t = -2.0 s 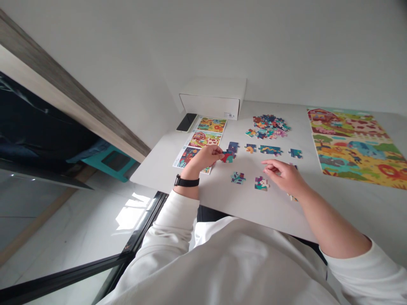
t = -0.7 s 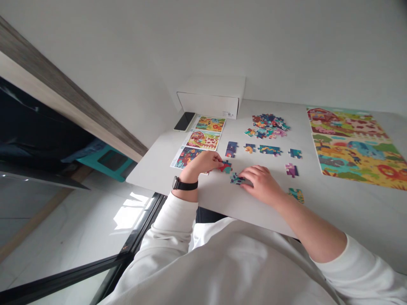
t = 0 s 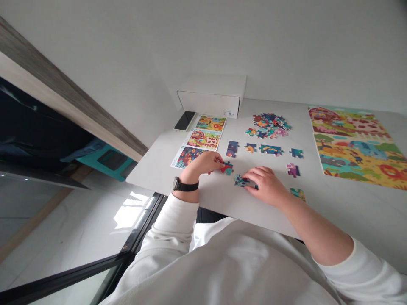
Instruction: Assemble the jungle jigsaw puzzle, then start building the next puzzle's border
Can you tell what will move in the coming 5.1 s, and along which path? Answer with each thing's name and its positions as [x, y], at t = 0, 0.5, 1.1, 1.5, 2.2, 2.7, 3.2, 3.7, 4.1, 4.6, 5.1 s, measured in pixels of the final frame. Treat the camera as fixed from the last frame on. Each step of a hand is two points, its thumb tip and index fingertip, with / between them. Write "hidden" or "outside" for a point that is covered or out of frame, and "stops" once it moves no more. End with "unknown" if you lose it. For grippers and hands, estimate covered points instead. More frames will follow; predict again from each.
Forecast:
orange, green and maroon puzzle piece: [252, 131] [252, 131] [252, 131] [252, 131] [252, 131] [252, 131] [252, 131] [252, 131] [249, 131] [251, 132] [294, 170]
left hand: [226, 168]/[222, 166] [225, 170]/[225, 165] [224, 171]/[224, 166] [224, 171]/[224, 165] [226, 151]/[221, 159] [223, 148]/[226, 146] [226, 149]/[227, 147] [226, 148]/[227, 146] [229, 153]/[232, 151] [231, 154]/[234, 153] [233, 154]/[233, 153]
right hand: [246, 186]/[241, 180] [246, 185]/[241, 180] [247, 186]/[242, 180] [246, 187]/[241, 181] [250, 180]/[246, 173] [300, 148]/[297, 144] [278, 138]/[275, 134] [250, 136]/[251, 128] [249, 137]/[250, 130] [250, 132]/[251, 129] [293, 165]/[293, 161]

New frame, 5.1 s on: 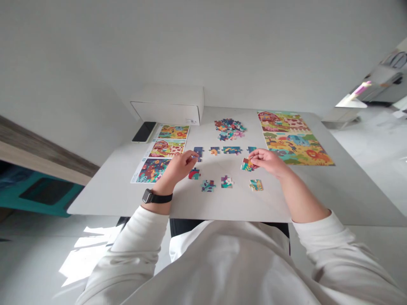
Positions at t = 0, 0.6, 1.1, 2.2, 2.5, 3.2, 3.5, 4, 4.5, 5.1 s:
orange, green and maroon puzzle piece: [248, 165] [246, 175] [246, 185] [248, 184] [247, 185] [243, 182] [240, 175] stops
left hand: [196, 159]/[198, 158] [238, 182]/[243, 173] [241, 190]/[245, 186] [242, 190]/[246, 186] [241, 190]/[245, 183] [238, 187]/[241, 179] [233, 178]/[236, 168] [209, 181]/[211, 174] [223, 190]/[225, 176] [222, 188]/[225, 173]
right hand: [247, 161]/[248, 158] [245, 170]/[244, 164] [254, 175]/[253, 172] [258, 183]/[253, 179] [258, 183]/[254, 179] [248, 184]/[246, 178] [243, 181]/[239, 175] stops

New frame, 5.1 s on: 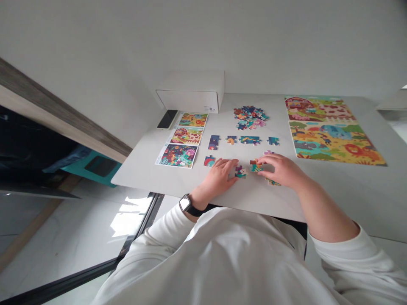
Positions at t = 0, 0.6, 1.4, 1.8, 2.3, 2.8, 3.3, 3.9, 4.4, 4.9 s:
teal leaf-patterned puzzle piece: [223, 171] [223, 171] [223, 171] [223, 171] [223, 171] [219, 173] [215, 174] [216, 174] hidden hidden
orange, green and maroon puzzle piece: [256, 166] [257, 166] [257, 166] [257, 166] [256, 165] [235, 171] [228, 175] stops
left hand: [236, 177]/[240, 163] [236, 177]/[241, 162] [237, 177]/[241, 164] [239, 179]/[243, 166] [222, 181]/[224, 165] [219, 178]/[220, 166] [217, 178]/[218, 168] [217, 178]/[218, 168] [224, 179]/[228, 176] [223, 179]/[226, 177]
right hand: [258, 171]/[257, 166] [260, 171]/[257, 163] [259, 171]/[257, 163] [259, 171]/[256, 163] [258, 170]/[255, 163] [237, 177]/[232, 172] [232, 181]/[227, 176] [233, 178]/[228, 174] [245, 178]/[243, 172] [248, 182]/[242, 176]

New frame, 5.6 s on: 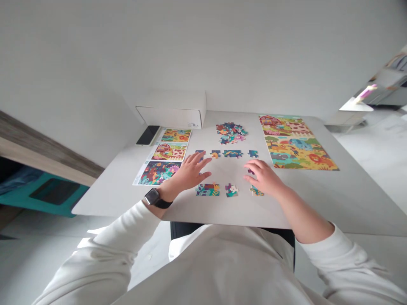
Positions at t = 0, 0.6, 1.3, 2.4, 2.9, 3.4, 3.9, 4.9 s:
left hand: [209, 171]/[212, 159] [214, 164]/[218, 155] [223, 155]/[224, 148] [215, 187]/[218, 179] [237, 196]/[241, 192] [215, 159]/[216, 156] [202, 152]/[204, 152] [203, 153]/[205, 151]
right hand: [245, 175]/[242, 167] [239, 165]/[236, 155] [252, 156]/[249, 151] [253, 168]/[250, 165] [262, 192]/[256, 187] [259, 167]/[258, 164] [248, 142]/[248, 139] [244, 139]/[246, 134]

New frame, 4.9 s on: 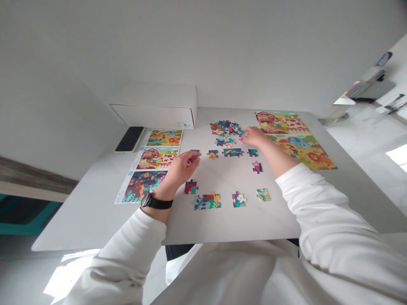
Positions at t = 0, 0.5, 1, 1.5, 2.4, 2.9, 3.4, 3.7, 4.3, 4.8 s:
blue and purple puzzle piece: hidden [242, 131] [247, 132] [248, 155] [228, 175] [226, 173] [229, 174] [253, 148] [253, 152] [254, 151]
left hand: [199, 159]/[201, 157] [199, 160]/[201, 157] [200, 160]/[203, 157] [204, 162]/[207, 159] [224, 177]/[225, 170] [222, 172]/[221, 171] [225, 172]/[222, 170] [222, 170]/[220, 166] [222, 170]/[220, 169] [222, 172]/[221, 170]
right hand: [242, 139]/[243, 133] [241, 138]/[241, 133] [249, 136]/[248, 128] [251, 161]/[249, 149] [231, 175]/[227, 168] [229, 182]/[226, 169] [236, 178]/[227, 169] [254, 154]/[252, 146] [249, 156]/[245, 152] [250, 155]/[246, 151]

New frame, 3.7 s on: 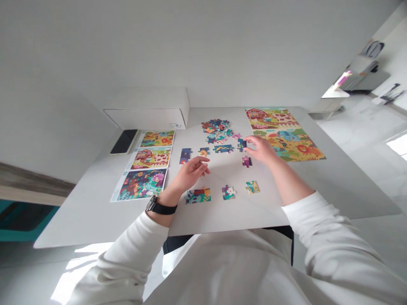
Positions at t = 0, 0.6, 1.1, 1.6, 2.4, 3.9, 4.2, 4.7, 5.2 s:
blue and purple puzzle piece: [242, 143] [243, 147] [244, 147] [248, 138] [253, 146] [248, 147] [247, 151] [246, 152] [245, 157]
right hand: [243, 149]/[241, 142] [240, 151]/[236, 148] [241, 150]/[237, 147] [249, 144]/[246, 140] [254, 149]/[250, 144] [247, 145]/[252, 143] [244, 148]/[250, 147] [244, 151]/[248, 149] [243, 155]/[248, 153]

